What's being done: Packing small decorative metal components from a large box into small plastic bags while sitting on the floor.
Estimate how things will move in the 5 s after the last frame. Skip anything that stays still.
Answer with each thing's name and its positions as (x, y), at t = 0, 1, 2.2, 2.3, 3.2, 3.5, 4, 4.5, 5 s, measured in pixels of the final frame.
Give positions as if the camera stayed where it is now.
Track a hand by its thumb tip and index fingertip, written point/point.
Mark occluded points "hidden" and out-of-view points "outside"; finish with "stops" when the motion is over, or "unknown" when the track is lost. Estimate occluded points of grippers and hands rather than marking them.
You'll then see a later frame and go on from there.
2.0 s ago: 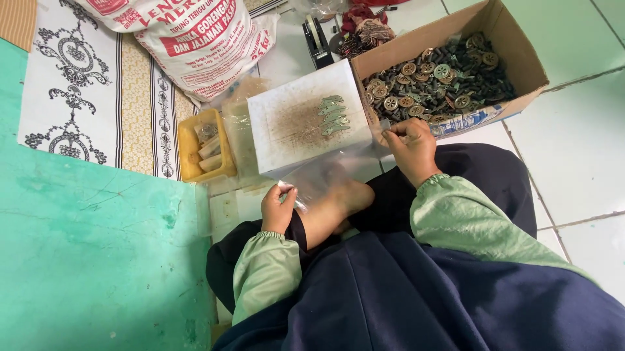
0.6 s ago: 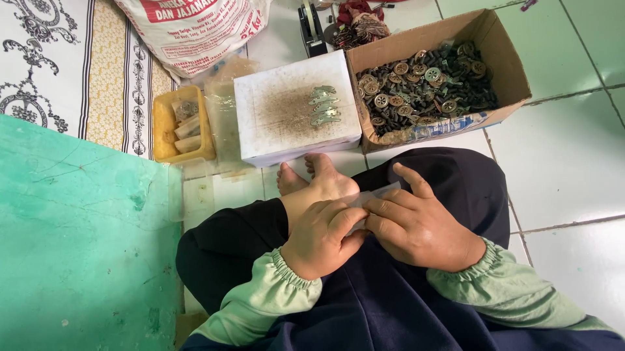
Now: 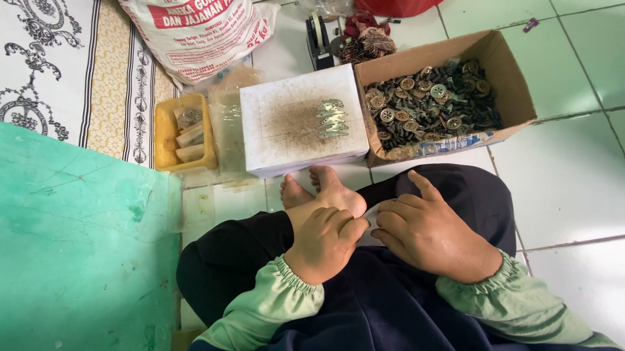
small clear plastic bag: (371, 224) (369, 173) (348, 174) (347, 174) (343, 157) (314, 158) (316, 167) (320, 162) (289, 162)
flat greenish metal piece: hidden (338, 136) (336, 135) (336, 138) (347, 123) hidden hidden hidden hidden
flat greenish metal piece: hidden hidden hidden hidden hidden (334, 130) (335, 130) (325, 141) hidden
left hand: (352, 224)/(366, 221) (374, 192)/(363, 192) (334, 181)/(340, 168) (333, 179)/(338, 167) (318, 151)/(331, 133) (290, 151)/(300, 130) (294, 163)/(300, 143) (301, 160)/(308, 142) (266, 161)/(272, 139)
right hand: (376, 228)/(382, 223) (378, 207)/(381, 185) (343, 155)/(348, 142) (347, 155)/(351, 148) (364, 122)/(354, 120) (360, 129)/(357, 124) (347, 134)/(348, 131) (336, 138)/(334, 138) (343, 129)/(339, 125)

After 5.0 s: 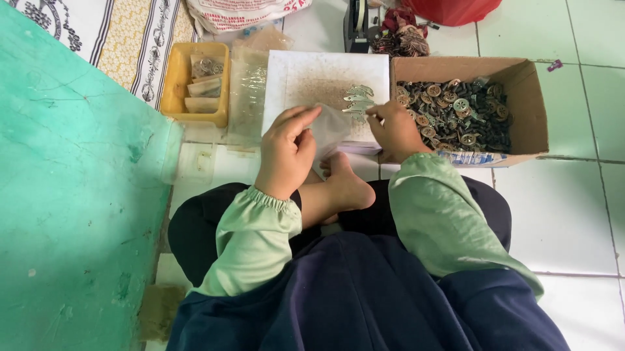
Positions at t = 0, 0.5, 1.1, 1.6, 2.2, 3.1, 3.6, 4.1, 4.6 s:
small clear plastic bag: (329, 134) (322, 143) (337, 149) (327, 138) (325, 139) (332, 159) (332, 146) (334, 152) (354, 148)
flat greenish metal piece: (356, 112) (353, 131) hidden hidden hidden hidden hidden hidden hidden
flat greenish metal piece: hidden (356, 110) (356, 110) (356, 110) (359, 139) hidden hidden hidden hidden
flat greenish metal piece: hidden hidden hidden hidden (359, 108) (359, 108) (357, 117) (378, 123) (375, 104)
left hand: (305, 127)/(318, 105) (301, 140)/(312, 120) (318, 144)/(331, 127) (304, 137)/(316, 117) (304, 140)/(314, 122) (308, 155)/(325, 138) (306, 145)/(323, 126) (310, 150)/(324, 132) (324, 149)/(346, 130)
right hand: (371, 117)/(368, 112) (360, 146)/(361, 138) (356, 130)/(359, 134) (374, 123)/(373, 114) (365, 140)/(367, 140) (383, 125)/(378, 120) (358, 135)/(365, 122) (385, 126)/(381, 122) (389, 109)/(385, 103)

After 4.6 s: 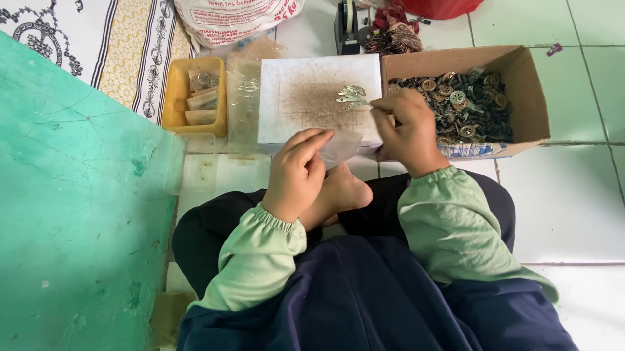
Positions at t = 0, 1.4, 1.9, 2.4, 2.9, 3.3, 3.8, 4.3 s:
small clear plastic bag: (341, 148) (334, 148) (341, 139) (350, 147) (339, 148) (339, 150) (332, 137) (331, 142)
left hand: (312, 151)/(331, 131) (312, 151)/(326, 130) (323, 137)/(336, 118) (324, 144)/(341, 122) (318, 146)/(332, 126) (323, 145)/(336, 124) (308, 138)/(323, 114) (309, 147)/(322, 125)
right hand: (376, 107)/(370, 102) (361, 111)/(361, 112) (359, 126)/(362, 125) (361, 118)/(363, 113) (361, 111)/(360, 111) (354, 139)/(362, 140) (370, 94)/(368, 91) (361, 100)/(366, 98)

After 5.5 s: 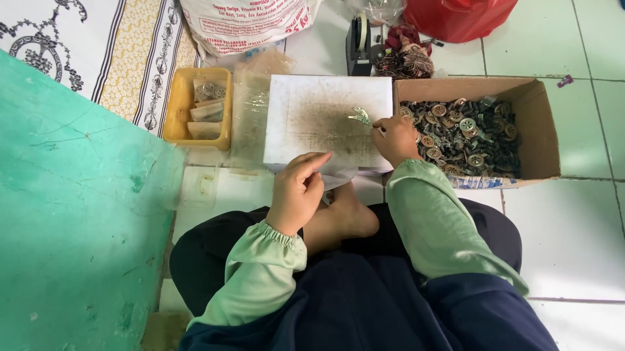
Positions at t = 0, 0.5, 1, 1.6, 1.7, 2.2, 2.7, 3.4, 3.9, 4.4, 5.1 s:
small clear plastic bag: (338, 174) (330, 173) (339, 172) (352, 182) (353, 181) (351, 176) (339, 192) (370, 245) (390, 258) (407, 226) (371, 182)
flat greenish metal piece: (358, 119) (361, 121) (348, 156) hidden hidden hidden hidden hidden hidden hidden hidden
left hand: (315, 174)/(329, 153) (309, 174)/(321, 154) (318, 171)/(330, 151) (326, 183)/(338, 163) (330, 184)/(343, 166) (329, 178)/(342, 160) (327, 180)/(342, 162) (347, 215)/(349, 220) (386, 221)/(388, 207) (410, 248)/(408, 244) (393, 239)/(400, 232)
right hand: (374, 130)/(375, 127) (369, 124)/(373, 121) (362, 152)/(358, 150) (364, 125)/(368, 117) (363, 126)/(369, 116) (372, 116)/(369, 112) (345, 178)/(347, 173) (388, 214)/(408, 221) (436, 246)/(449, 246) (410, 226)/(423, 232) (404, 205)/(427, 166)

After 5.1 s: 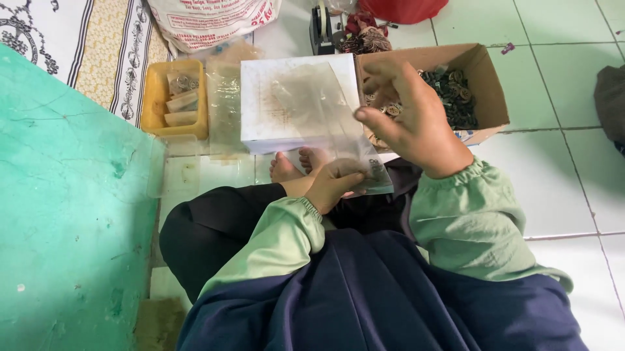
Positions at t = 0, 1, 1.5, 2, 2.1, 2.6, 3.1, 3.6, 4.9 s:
small clear plastic bag: (337, 127) (318, 115) (338, 138) (360, 99) (357, 89) (334, 84) (332, 98) (331, 109) (332, 110)
left hand: (363, 176)/(369, 170) (318, 127)/(324, 126) (352, 156)/(358, 150) (348, 99)/(350, 97) (339, 77)/(341, 77) (326, 104)/(325, 104) (331, 136)/(331, 135) (327, 141)/(326, 139) (329, 143)/(329, 133)
right hand: (356, 112)/(369, 69) (351, 141)/(351, 143) (363, 123)/(364, 106) (378, 92)/(403, 44) (375, 72)/(399, 25) (358, 105)/(356, 100) (330, 137)/(332, 135) (360, 149)/(351, 134) (351, 131)/(355, 124)

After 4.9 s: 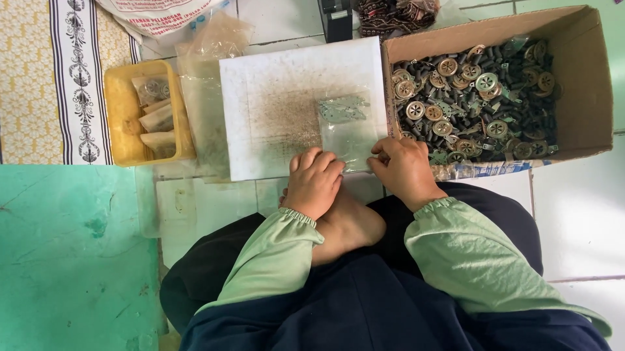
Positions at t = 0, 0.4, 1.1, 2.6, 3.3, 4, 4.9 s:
small clear plastic bag: (345, 132) (344, 129) (347, 127) (346, 118) (343, 118) (343, 118) (339, 115)
left hand: (341, 177)/(341, 167) (338, 169)/(338, 169) (335, 158)/(336, 154) (331, 138)/(327, 123) (339, 153)/(342, 133) (352, 168)/(351, 136) (345, 171)/(346, 134)
right hand: (371, 161)/(377, 151) (368, 170)/(371, 152) (374, 150)/(369, 142) (367, 132)/(369, 117) (369, 133)/(366, 125) (368, 132)/(365, 122) (354, 13)/(352, 8)

